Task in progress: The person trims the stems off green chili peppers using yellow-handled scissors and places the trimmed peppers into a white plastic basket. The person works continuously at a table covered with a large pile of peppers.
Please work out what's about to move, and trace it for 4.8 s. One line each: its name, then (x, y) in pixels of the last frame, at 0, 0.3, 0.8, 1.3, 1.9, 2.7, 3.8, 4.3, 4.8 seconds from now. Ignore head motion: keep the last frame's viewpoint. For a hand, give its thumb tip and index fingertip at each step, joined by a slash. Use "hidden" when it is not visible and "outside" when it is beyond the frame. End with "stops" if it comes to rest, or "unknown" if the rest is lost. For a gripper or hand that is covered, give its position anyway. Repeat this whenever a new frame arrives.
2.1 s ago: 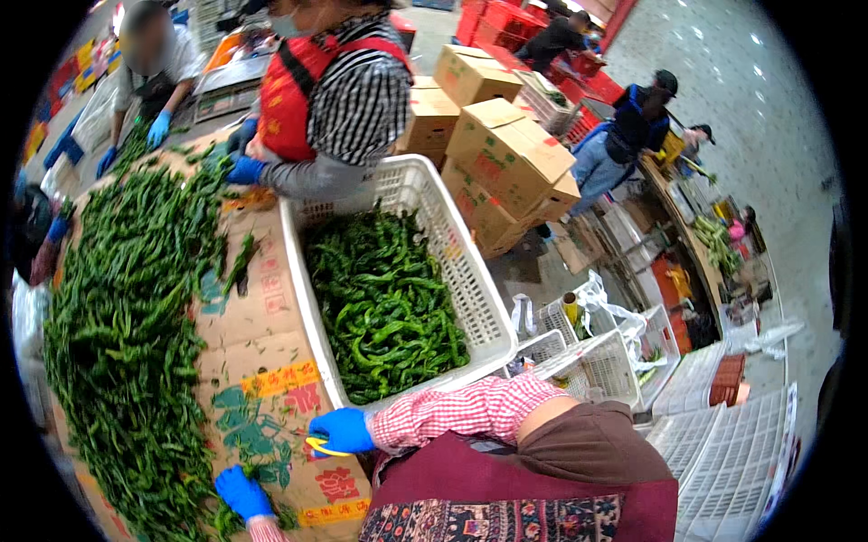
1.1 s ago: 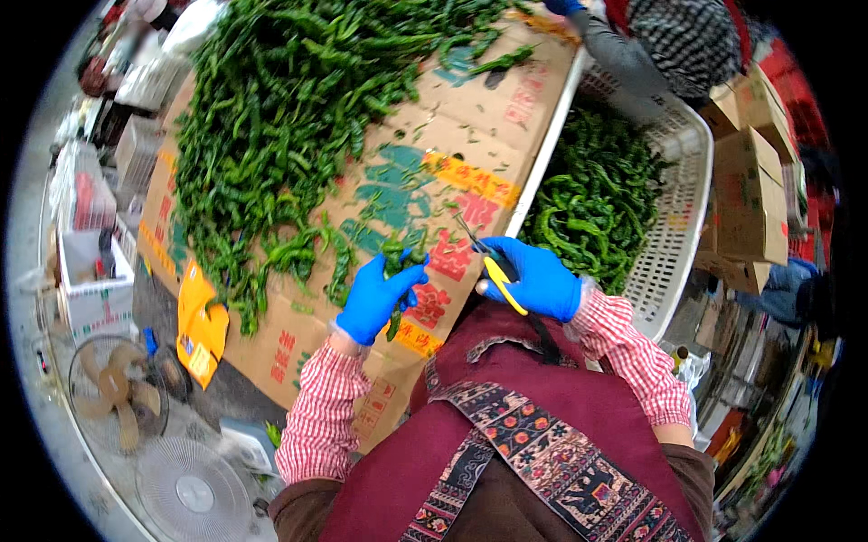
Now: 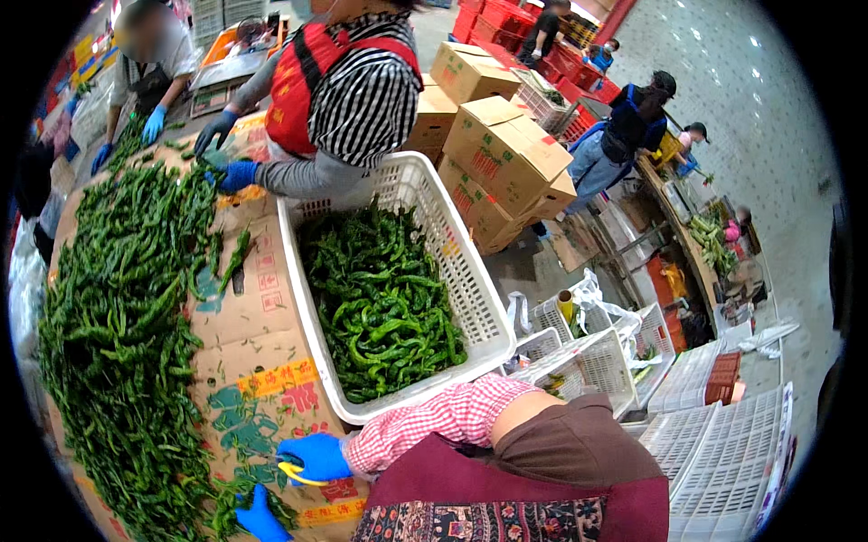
yellow-handled scissors: (289, 469) (279, 454) (290, 432) (279, 432) (329, 448) (338, 412) (288, 463) stops
bunch of green chili peppers: (260, 496) (278, 478) (297, 473) (298, 476) (283, 483) (374, 331) hidden hidden hidden
left hand: (257, 483)/(250, 481) (274, 470)/(277, 463) (303, 472)/(294, 454) (301, 473)/(302, 460) (285, 478)/(283, 466) (390, 353)/(359, 334) (233, 508)/(229, 509) (274, 474)/(284, 460) (295, 476)/(273, 465)
right hand: (293, 479)/(285, 458) (282, 465)/(276, 441) (289, 448)/(295, 447) (282, 445)/(266, 417) (334, 462)/(308, 430) (334, 415)/(334, 424) (291, 472)/(292, 461) (292, 473)/(278, 446) (293, 471)/(285, 450)

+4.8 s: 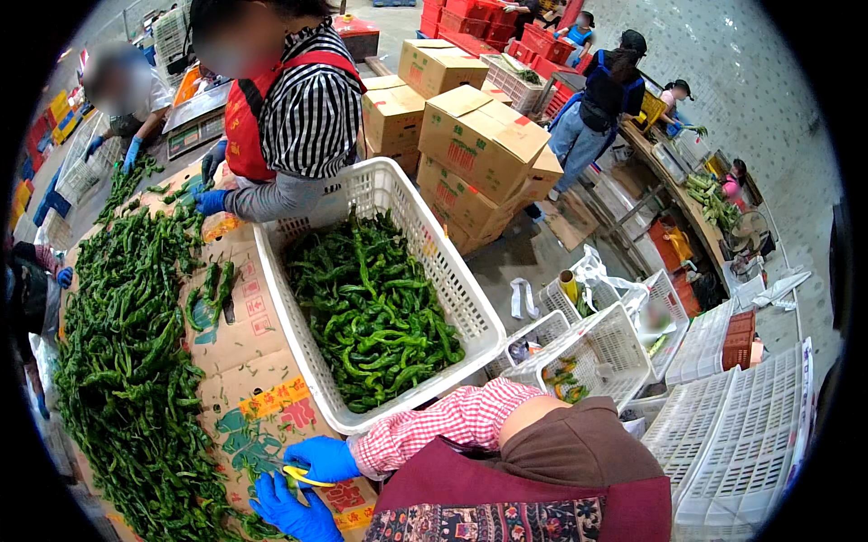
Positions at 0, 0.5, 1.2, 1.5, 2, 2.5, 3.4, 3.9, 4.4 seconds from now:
yellow-handled scissors: (293, 472) (291, 447) (317, 462) (318, 474) (303, 502) (309, 475) (295, 508) (321, 471) (340, 441)
bunch of green chili peppers: hidden (300, 487) (291, 505) (257, 520) (276, 527) (260, 531) (282, 533) (290, 516) (304, 460)
left hand: (298, 486)/(275, 477) (307, 494)/(294, 488) (298, 506)/(285, 504) (260, 524)/(249, 521) (274, 523)/(272, 516) (266, 528)/(258, 531) (289, 529)/(279, 527) (295, 513)/(290, 502) (307, 452)/(305, 435)
right hand: (297, 481)/(289, 463) (289, 456)/(283, 443) (323, 477)/(309, 462) (319, 488)/(313, 475) (308, 513)/(288, 488) (312, 488)/(304, 476) (297, 516)/(279, 499) (324, 489)/(305, 469) (333, 451)/(335, 450)

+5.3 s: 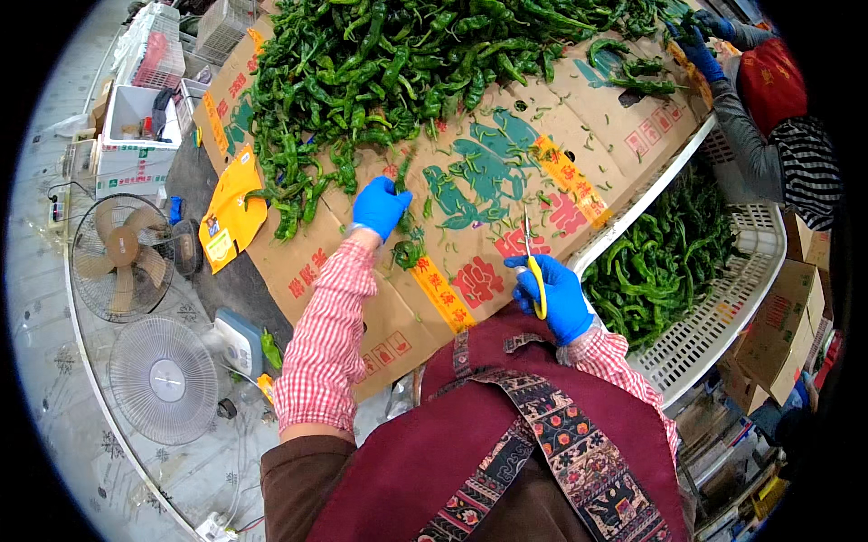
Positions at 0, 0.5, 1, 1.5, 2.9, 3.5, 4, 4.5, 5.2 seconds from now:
yellow-handled scissors: (533, 263) (485, 264) (495, 244) (497, 234) (493, 235) (466, 237) (541, 220) (531, 303) (540, 261)
bunch of long green chili peppers: (403, 176) (396, 200) (347, 169) (360, 171) (364, 152) (360, 178) (432, 213) (605, 230) hidden
left hand: (406, 194)/(395, 190) (394, 195)/(401, 193) (339, 138)/(343, 136) (364, 165)/(371, 163) (360, 166)/(352, 149) (376, 199)/(362, 188) (432, 204)/(455, 202) (617, 229)/(624, 218) (452, 123)/(421, 94)
right hand: (519, 272)/(512, 265) (465, 281)/(475, 256) (478, 254)/(477, 249) (482, 246)/(480, 238) (479, 241)/(477, 244) (444, 249)/(460, 220) (523, 224)/(514, 220) (522, 269)/(513, 266) (527, 261)/(517, 259)

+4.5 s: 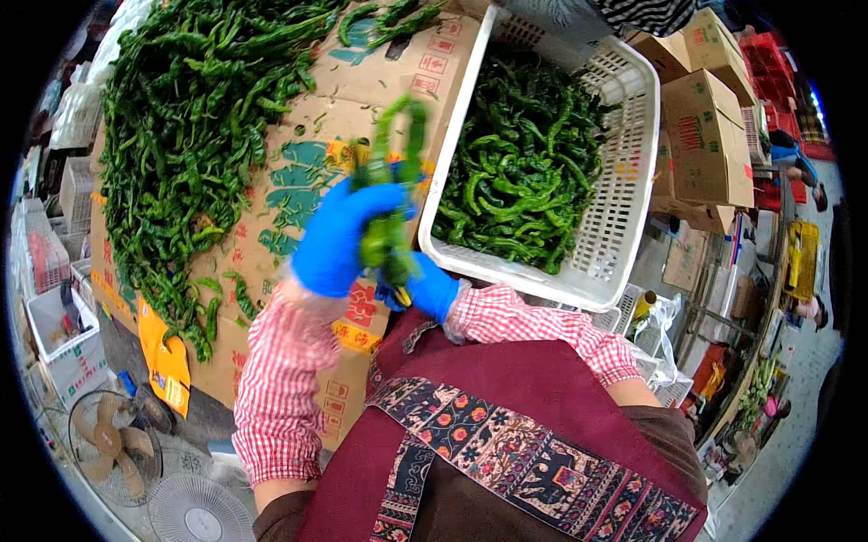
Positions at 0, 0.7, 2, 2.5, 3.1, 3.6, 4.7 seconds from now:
yellow-handled scissors: (399, 291) (381, 251) (316, 214) (334, 227) (329, 256) (330, 234) (360, 262)
left hand: (391, 189)/(408, 170) (246, 186)/(216, 177) (182, 244)/(187, 243) (187, 330)/(184, 333) (226, 263)/(225, 266) (253, 244)/(238, 233) (312, 289)/(301, 276)
right hand: (369, 268)/(364, 269) (366, 260)/(363, 261) (304, 226)/(310, 225) (328, 243)/(325, 238) (314, 262)/(325, 258) (317, 251)/(332, 221) (353, 277)/(348, 249)

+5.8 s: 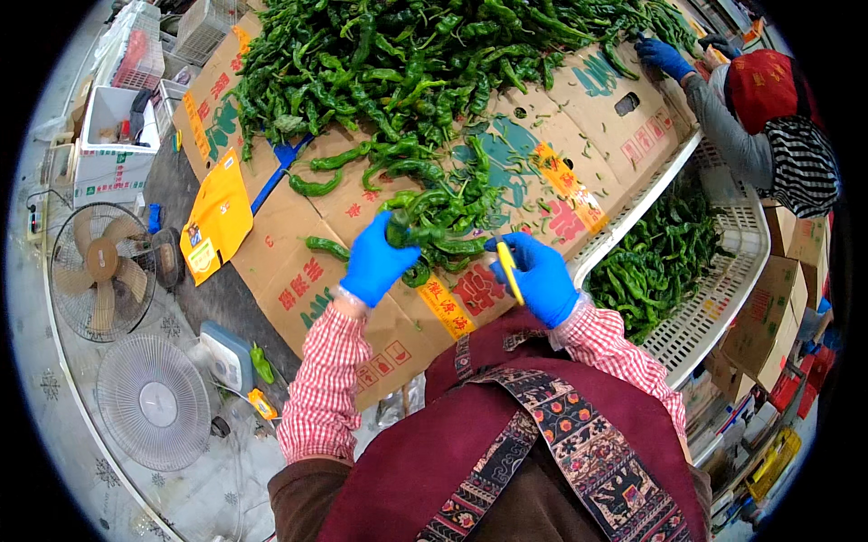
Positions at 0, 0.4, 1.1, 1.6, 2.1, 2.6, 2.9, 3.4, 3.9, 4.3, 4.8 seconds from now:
yellow-handled scissors: (505, 255) (532, 253) (495, 254) (553, 270) (523, 297) (528, 302) (525, 296) (521, 285) (504, 278) (505, 265) (518, 265)
bunch of green chili peppers: (410, 233) (404, 167) (416, 205) (504, 243) (634, 293) hidden hidden hidden hidden hidden hidden
bunch of green chili peppers: hidden hidden hidden hidden hidden hidden hidden (330, 186) (314, 179) (298, 171) (380, 171)
left hand: (414, 243)/(399, 217) (405, 183)/(408, 165) (417, 210)/(404, 196) (523, 229)/(533, 217) (635, 285)/(635, 240) (339, 236)/(326, 229) (345, 248)/(329, 232) (324, 192)/(326, 185) (347, 171)/(344, 150) (309, 157)/(301, 152) (336, 149)/(355, 131)
right hand: (490, 262)/(495, 248) (517, 260)/(515, 250) (480, 266)/(498, 228) (542, 273)/(537, 268) (519, 295)/(519, 297) (516, 305)/(512, 307) (509, 305)/(507, 297) (508, 288)/(505, 280) (491, 283)/(492, 274) (490, 272)/(489, 262) (499, 285)/(501, 244)

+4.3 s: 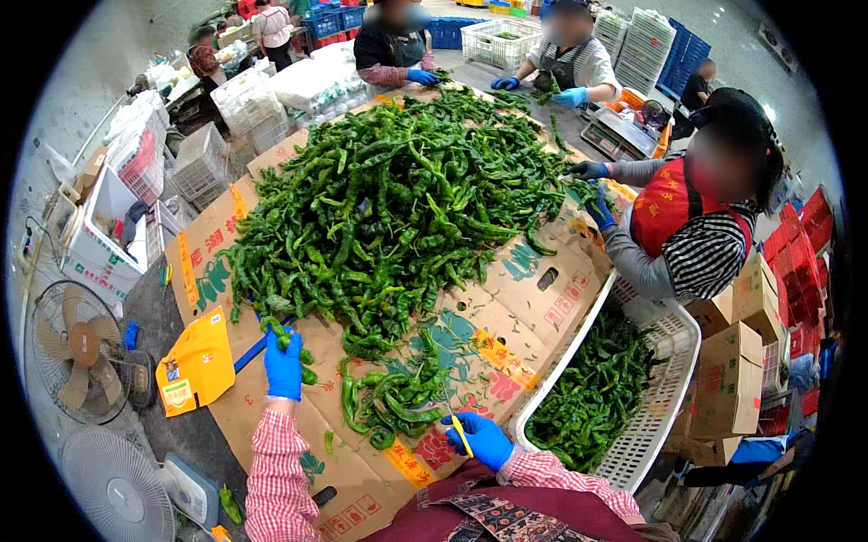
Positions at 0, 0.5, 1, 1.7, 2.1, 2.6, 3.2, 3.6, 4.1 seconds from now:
yellow-handled scissors: (457, 424) (465, 419) (467, 409) (461, 441) (455, 428) (479, 436) (505, 417) (566, 422) (642, 495)
bunch of green chili peppers: (286, 346) (359, 355) (381, 371) (357, 368) (341, 389) (363, 380) (399, 418) (512, 419) hidden
curved green chili pepper: hidden hidden hidden hidden hidden hidden hidden (518, 452) (609, 486)
left hand: (297, 336)/(289, 330) (327, 336)/(341, 324) (349, 351)/(361, 334) (331, 355)/(339, 338) (337, 372)/(336, 361) (375, 390)/(364, 380) (421, 411)/(417, 396) (527, 437)/(523, 427) (580, 429)/(593, 408)
right hand: (445, 430)/(444, 424) (453, 434)/(451, 406) (451, 426)/(455, 393) (446, 451)/(454, 417) (446, 435)/(446, 415) (469, 446)/(466, 433) (486, 428)/(497, 398) (553, 434)/(556, 413) (633, 493)/(643, 483)

